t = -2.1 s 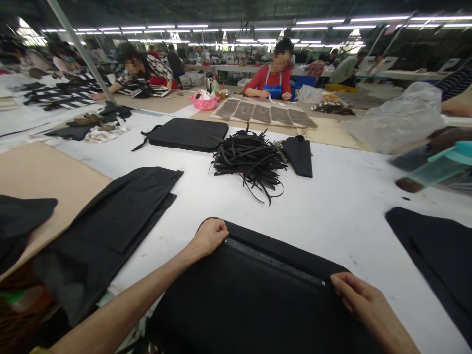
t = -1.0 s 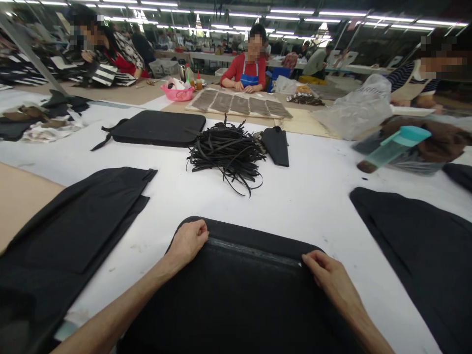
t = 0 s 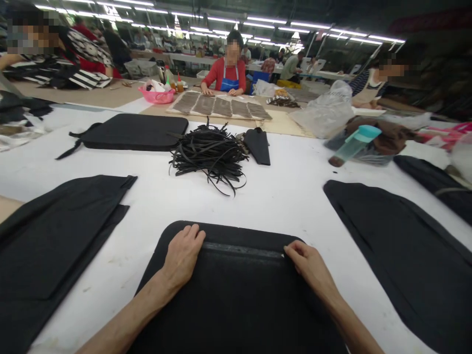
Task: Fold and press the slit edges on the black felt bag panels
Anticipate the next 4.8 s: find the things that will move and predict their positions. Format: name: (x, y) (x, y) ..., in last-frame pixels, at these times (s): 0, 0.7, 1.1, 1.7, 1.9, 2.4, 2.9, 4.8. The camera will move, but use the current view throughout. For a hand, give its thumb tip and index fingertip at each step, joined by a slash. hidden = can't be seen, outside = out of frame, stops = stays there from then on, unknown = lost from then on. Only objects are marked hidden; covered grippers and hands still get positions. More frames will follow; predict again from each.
black felt panel with slit: (237, 297) (237, 294) (239, 295) (234, 295) (235, 294) (237, 295) (236, 297) (236, 312)
left hand: (193, 242)/(200, 241) (192, 258)/(217, 242) (193, 258)/(217, 242) (187, 247)/(200, 235) (206, 255)/(223, 241) (221, 255)/(241, 243) (179, 253)/(198, 240) unknown
right hand: (285, 246)/(291, 259) (289, 248)/(290, 258) (287, 250)/(290, 257) (293, 249)/(290, 248) (260, 253)/(249, 244) (255, 261)/(245, 245) (297, 267)/(285, 254) (252, 220)/(256, 223)

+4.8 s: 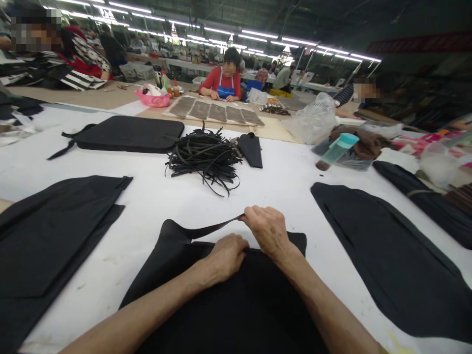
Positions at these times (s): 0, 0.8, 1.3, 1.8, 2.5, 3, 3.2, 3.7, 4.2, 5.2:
black felt panel with slit: (229, 300) (217, 295) (213, 295) (216, 293) (219, 290) (219, 289) (219, 288) (218, 288) (220, 293) (226, 294)
right hand: (244, 216)/(248, 219) (255, 256)/(250, 259) (251, 260)/(241, 252) (228, 251)/(224, 251) (229, 254)/(223, 251) (230, 253)/(225, 250) (231, 252)/(225, 250) (229, 256)/(224, 252) (231, 260)/(225, 254) (284, 263)/(274, 257)

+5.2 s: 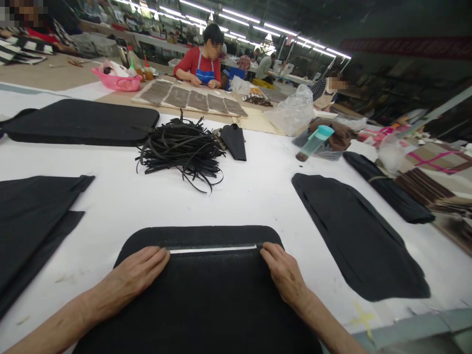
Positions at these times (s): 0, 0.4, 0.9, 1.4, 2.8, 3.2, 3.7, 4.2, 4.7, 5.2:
black felt panel with slit: (210, 297) (203, 300) (195, 297) (195, 294) (199, 298) (202, 289) stops
left hand: (151, 268)/(171, 259) (155, 270)/(171, 260) (157, 269)/(168, 261) (137, 270)/(154, 256) (143, 258)/(157, 253) (157, 251)/(167, 253) (162, 251)/(168, 251) (164, 246)/(170, 249) (165, 244)/(169, 247) (165, 241)/(168, 246)
right hand: (268, 256)/(258, 251) (272, 261)/(257, 250) (193, 265)/(179, 263) (179, 264)/(161, 256) (220, 258)/(212, 260) (183, 249)/(179, 251) (183, 247)/(179, 251) (182, 247)/(181, 245) (212, 241)/(211, 245) (220, 237)/(219, 244)

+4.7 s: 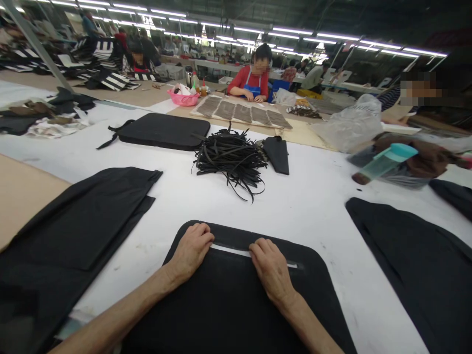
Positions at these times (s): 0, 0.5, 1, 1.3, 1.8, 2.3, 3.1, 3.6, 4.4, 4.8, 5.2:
left hand: (211, 240)/(213, 244) (212, 237)/(213, 243) (210, 235)/(212, 241) (210, 235)/(212, 240) (216, 240)/(222, 239) (215, 255)/(224, 246) (222, 257)/(238, 244) (232, 260)/(239, 250) (233, 263)/(243, 250) (238, 265)/(252, 249) (242, 265)/(254, 250)
right hand: (253, 250)/(250, 254) (260, 249)/(258, 255) (260, 246)/(259, 253) (259, 245)/(259, 252) (261, 245)/(260, 252) (262, 243)/(261, 250) (261, 245)/(261, 250) (252, 245)/(251, 250) (282, 253)/(281, 258) (283, 249)/(282, 255) (284, 252)/(280, 254)

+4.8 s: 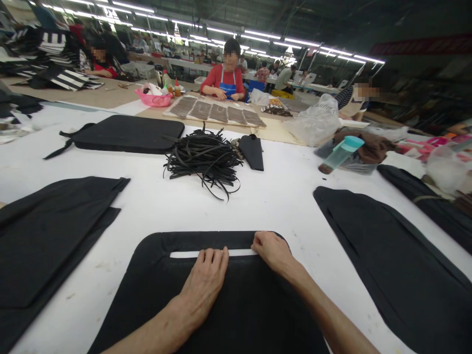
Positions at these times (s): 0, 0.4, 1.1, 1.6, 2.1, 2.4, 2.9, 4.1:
black felt panel with slit: (211, 300) (211, 300) (212, 299) (213, 299) (221, 302) (225, 298) (222, 289) (221, 302)
left hand: (213, 267)/(227, 249) (218, 266)/(229, 249) (237, 261)/(251, 250) (238, 260)/(258, 248) (229, 311)/(242, 264) (209, 286)/(211, 264) (207, 285)/(201, 256) (200, 285)/(201, 261)
right hand: (257, 244)/(257, 249) (258, 246)/(256, 248) (261, 247)/(261, 245) (266, 248)/(268, 248) (281, 254)/(280, 256) (239, 251)/(238, 255) (198, 238)/(198, 242) (198, 229)/(202, 228)

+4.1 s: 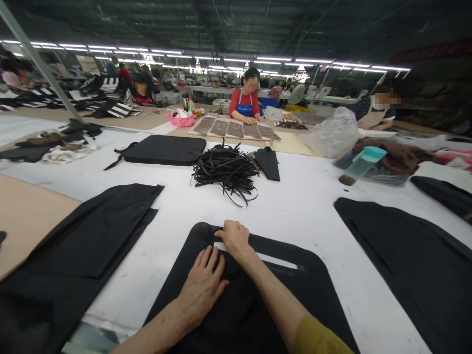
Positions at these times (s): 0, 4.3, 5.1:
black felt panel with slit: (243, 299) (425, 289) hidden
right hand: (221, 230)/(224, 231) outside unknown

